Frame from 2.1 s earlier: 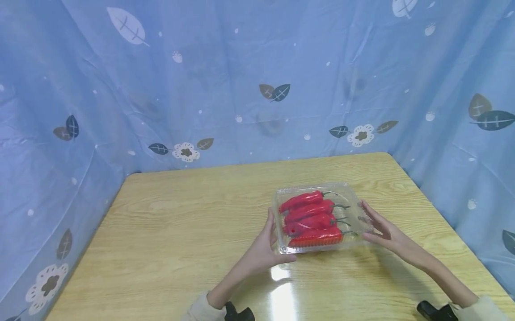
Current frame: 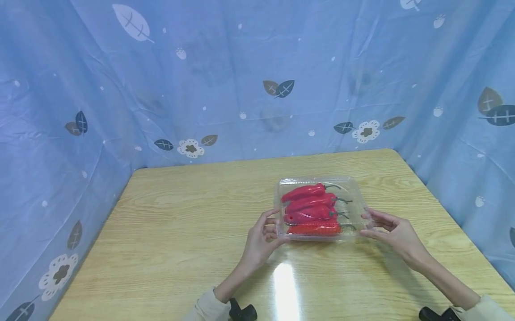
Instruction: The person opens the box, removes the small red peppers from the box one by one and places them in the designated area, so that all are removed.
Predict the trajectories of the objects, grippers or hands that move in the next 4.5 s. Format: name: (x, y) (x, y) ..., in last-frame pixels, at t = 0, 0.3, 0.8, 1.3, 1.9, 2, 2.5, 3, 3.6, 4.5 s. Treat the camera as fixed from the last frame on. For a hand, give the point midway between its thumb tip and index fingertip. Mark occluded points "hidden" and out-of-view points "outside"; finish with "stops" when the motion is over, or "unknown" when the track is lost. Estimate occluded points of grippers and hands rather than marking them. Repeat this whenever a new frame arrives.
clear plastic clamshell box: (321, 210) (320, 210) (322, 208) (320, 205) (319, 200) (320, 199) (325, 198) (328, 199) (327, 202) (327, 204)
left hand: (286, 226) (285, 225) (285, 225) (278, 216) (276, 156) (276, 150) (287, 149) (287, 162) (284, 164) (340, 225)
right hand: (368, 220) (368, 220) (367, 217) (370, 213) (368, 239) (369, 241) (375, 249) (380, 250) stops

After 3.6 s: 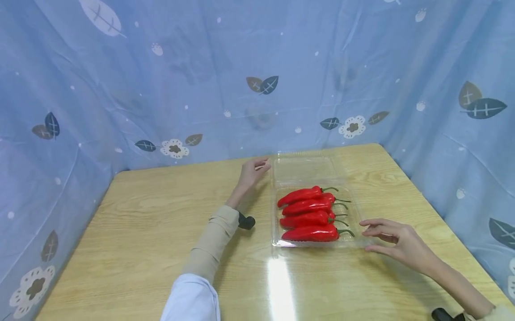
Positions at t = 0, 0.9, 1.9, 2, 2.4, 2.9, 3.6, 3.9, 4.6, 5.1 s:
red pepper: (312, 234) (312, 234) (317, 241) (318, 241) (316, 239) (316, 238) (319, 244) (316, 246) (273, 234) (244, 222)
left hand: (271, 163) (327, 223) (341, 239) (341, 240) (337, 241) (338, 243) (338, 243) (336, 239) (298, 217) (268, 203)

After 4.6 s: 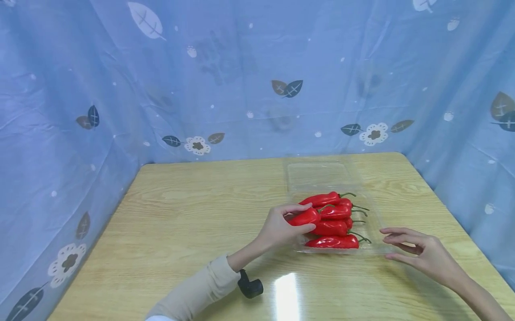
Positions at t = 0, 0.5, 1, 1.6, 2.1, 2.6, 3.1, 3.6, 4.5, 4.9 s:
red pepper: (299, 219) (273, 208) (267, 195) (263, 181) (266, 170) (267, 173) (267, 175) (267, 175) stops
left hand: (315, 217) (286, 201) (272, 181) (265, 166) (268, 158) (270, 163) (271, 166) (268, 165) (278, 169) (293, 191)

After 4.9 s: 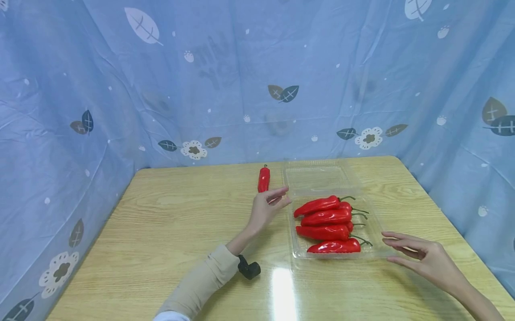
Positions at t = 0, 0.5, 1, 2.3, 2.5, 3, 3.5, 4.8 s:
red pepper: (325, 232) (325, 232) (325, 232) (329, 232) (333, 232) (340, 236) (344, 235) (313, 223)
left hand: (291, 195) (304, 221) (325, 230) (356, 235) (359, 235) (367, 237) (364, 240) (334, 221)

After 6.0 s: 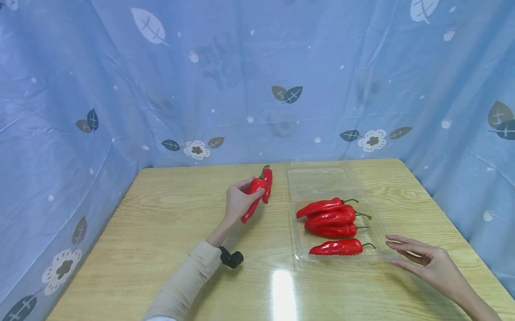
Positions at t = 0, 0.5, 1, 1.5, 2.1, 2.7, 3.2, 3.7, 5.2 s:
red pepper: (253, 198) (245, 183) (246, 181) (248, 183) stops
left hand: (260, 183) (248, 168) (248, 169) (249, 170) (249, 173) (247, 173) (244, 167) (268, 183) (353, 225)

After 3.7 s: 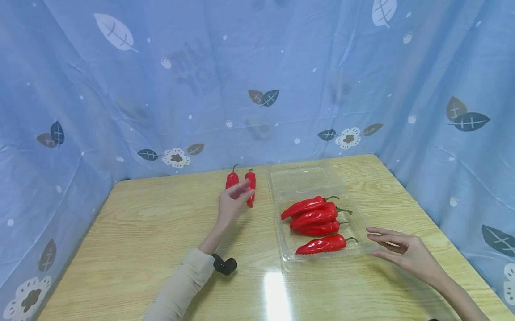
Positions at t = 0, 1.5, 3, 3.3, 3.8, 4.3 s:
red pepper: (315, 217) (318, 218) (323, 223) (324, 222) (326, 226) (316, 229)
left hand: (251, 186) (336, 221) (339, 222) (342, 222) (344, 227) (331, 229)

